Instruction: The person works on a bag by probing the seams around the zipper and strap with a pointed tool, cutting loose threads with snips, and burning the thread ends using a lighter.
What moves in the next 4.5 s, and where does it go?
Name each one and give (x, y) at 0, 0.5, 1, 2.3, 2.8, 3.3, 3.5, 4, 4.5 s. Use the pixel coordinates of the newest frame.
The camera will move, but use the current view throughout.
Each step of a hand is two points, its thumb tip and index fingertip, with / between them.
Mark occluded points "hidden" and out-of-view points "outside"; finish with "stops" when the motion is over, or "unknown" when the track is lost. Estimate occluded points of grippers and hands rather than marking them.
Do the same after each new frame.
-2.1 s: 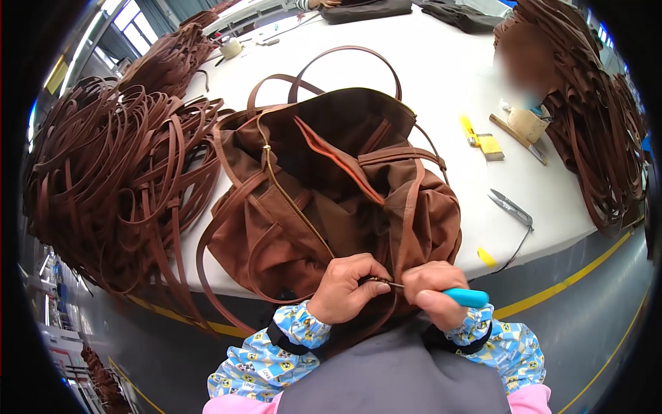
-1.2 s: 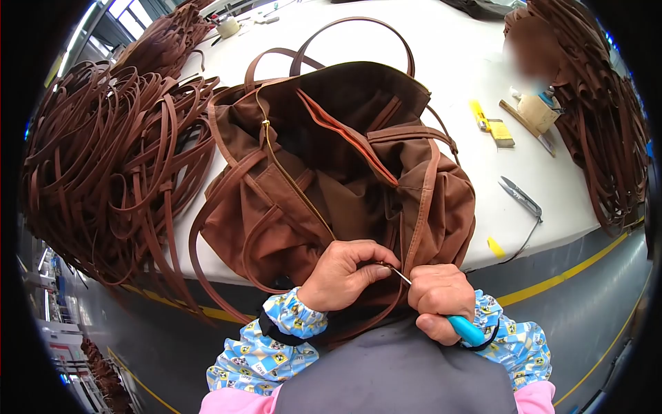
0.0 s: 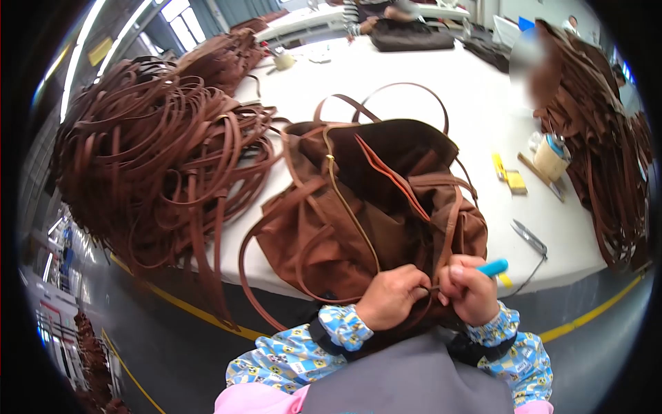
brown zippered tote bag: (378, 217) (360, 226) (371, 220) (389, 204) (389, 205) (385, 205) (380, 208) (372, 216) (383, 210)
blue-handled awl: (478, 273) (546, 211) (538, 215) stops
left hand: (421, 291)/(424, 287) (341, 325)/(331, 313) (313, 314)/(310, 295) (357, 323)/(370, 303) (361, 330)/(371, 310) (305, 298)/(302, 301) (273, 263)/(273, 273) (253, 280)/(245, 267) (201, 267)/(220, 282)
right hand: (458, 268)/(463, 289) (535, 219)/(542, 206) (539, 211)/(543, 205) (455, 252)/(473, 204) (454, 255)/(473, 209) (453, 258)/(473, 213) (454, 257)/(473, 213) (486, 249)/(489, 232) (483, 246)/(489, 228)

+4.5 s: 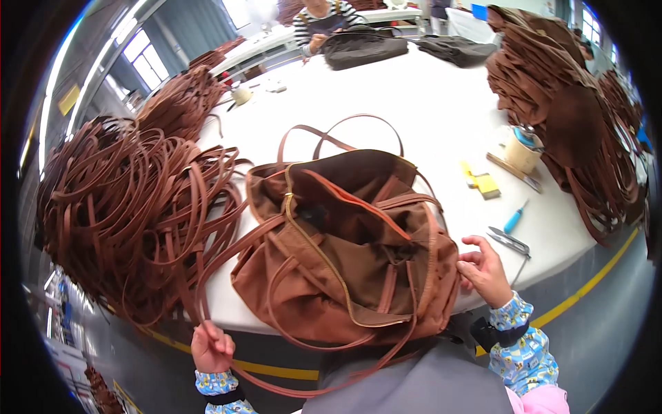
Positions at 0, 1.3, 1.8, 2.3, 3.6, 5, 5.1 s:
brown zippered tote bag: (346, 250) (365, 255) (380, 254) (382, 255) (383, 266) (390, 260) (388, 259)
left hand: (191, 325)/(210, 336) (455, 279)/(463, 233) (452, 295)/(456, 274) (447, 288)/(448, 273) (410, 317)/(405, 304) (435, 315)/(451, 299) (437, 310)/(449, 293)
right hand: (458, 263)/(462, 242) (478, 281)/(492, 252) (458, 319)/(472, 292) (462, 310)/(472, 281) (441, 330)/(441, 314) (430, 335)/(443, 319) (443, 322)/(447, 321)

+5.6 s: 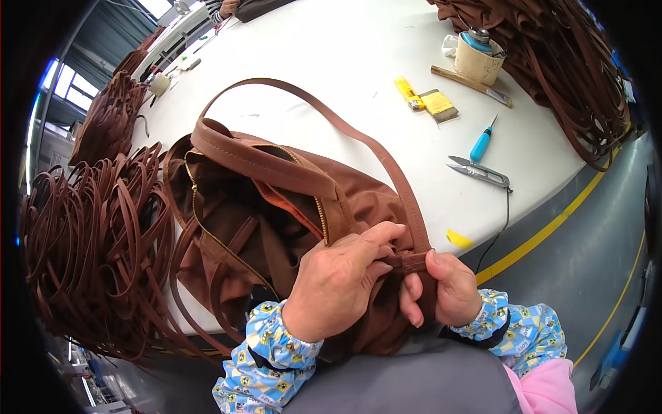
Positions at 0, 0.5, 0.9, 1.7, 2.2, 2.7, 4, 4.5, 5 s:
blue-handled awl: (482, 142) (482, 142) (485, 141) (432, 270) (429, 269) (426, 266) (413, 258) (408, 256) (403, 253)
left hand: (380, 264)/(397, 230) (394, 255)/(394, 243) (386, 244)/(384, 242) (378, 235)/(381, 238) (376, 234)/(381, 238) (376, 234)/(380, 240) (375, 226)/(372, 248) (371, 220)/(377, 236) (370, 221)/(381, 231)
right hand: (434, 245)/(415, 296) (430, 249)/(426, 262) (482, 141)/(488, 141) (438, 281)/(411, 255) (440, 279)/(410, 251) (441, 277)/(410, 250) (431, 260)/(400, 244) (423, 259)/(398, 237) (409, 253)/(396, 233)

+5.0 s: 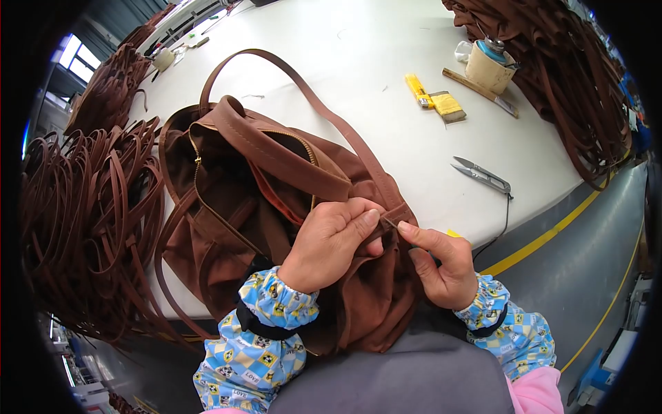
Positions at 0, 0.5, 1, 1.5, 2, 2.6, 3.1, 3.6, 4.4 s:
blue-handled awl: (419, 242) (421, 254) (423, 250) (521, 167) (520, 121) stops
metal thread snips: (482, 176) (482, 176) (482, 176) (482, 176) (483, 179) (427, 249) (421, 240) (418, 240) (423, 245)
right hand: (412, 247)/(402, 225) (415, 261)/(424, 247) (415, 261)/(425, 249) (518, 175)/(522, 163) (486, 196)/(487, 181) (421, 261)/(434, 228) (418, 249)/(427, 226) (416, 248)/(424, 226) (419, 253)/(430, 235)

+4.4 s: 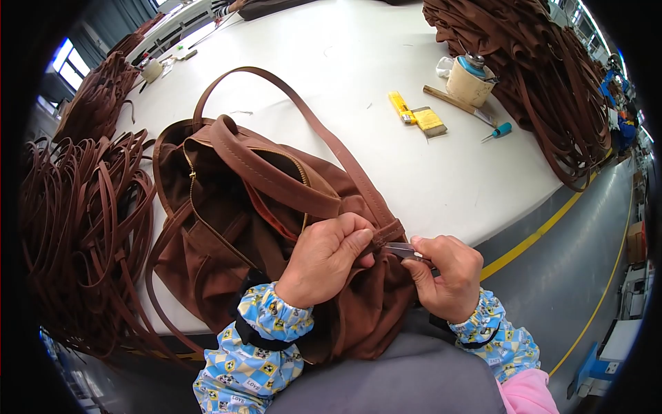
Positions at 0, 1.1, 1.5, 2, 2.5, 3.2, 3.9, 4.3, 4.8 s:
brown zippered tote bag: (279, 236) (277, 237) (256, 226) (253, 218) (266, 197) (288, 201) (262, 215) (241, 224) (223, 220)
metal thread snips: (411, 253) (427, 237) (400, 286) (399, 280) (401, 293) (419, 312) (401, 299) hidden hidden
left hand: (369, 230)/(371, 241) (370, 229)/(373, 241) (366, 235)/(372, 239) (365, 235)/(367, 238) (374, 238)/(370, 246) (372, 244)/(372, 246) (369, 249)/(368, 245) (371, 245)/(370, 236) (373, 239)/(366, 230)
right hand: (407, 261)/(416, 243) (405, 252)/(420, 235) (384, 260)/(374, 243) (383, 258)/(378, 250) (386, 263)/(383, 257) (391, 291)/(391, 291) (372, 279)/(383, 275) (377, 264)/(388, 260) (407, 223)/(406, 233)

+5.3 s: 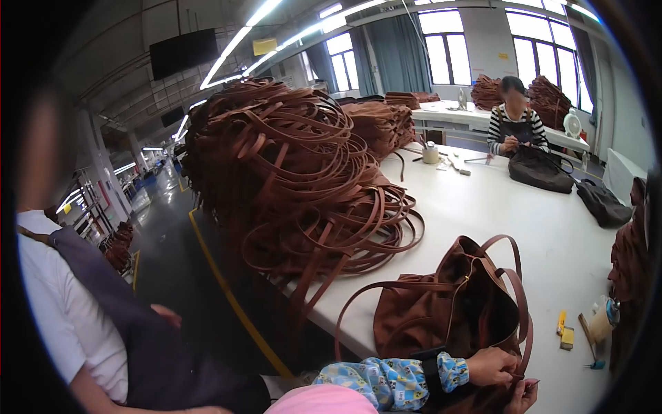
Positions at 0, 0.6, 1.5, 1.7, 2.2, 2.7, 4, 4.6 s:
brown zippered tote bag: (450, 316) (465, 337) (468, 336) (467, 335) (473, 336) (468, 329) (474, 329) (475, 332)
metal thread snips: hidden (538, 378) (533, 368) (533, 368) (554, 372) stops
yellow lighter: (562, 321) (562, 321) (562, 321) (562, 321) (562, 321) hidden (511, 392) (508, 391)
left hand: (508, 377)/(504, 373) (508, 370)/(506, 375) (507, 370)/(506, 374) (508, 370)/(506, 375) (506, 382)/(505, 373) (505, 377)/(511, 370) (505, 369)/(513, 363) (504, 371)/(512, 363)
right hand: (524, 378)/(519, 382) (515, 396)/(531, 388) (519, 388)/(529, 382) (521, 389)/(532, 383) (550, 379)/(559, 370) (559, 317)/(557, 317) (524, 380)/(501, 395) (520, 377)/(500, 390)

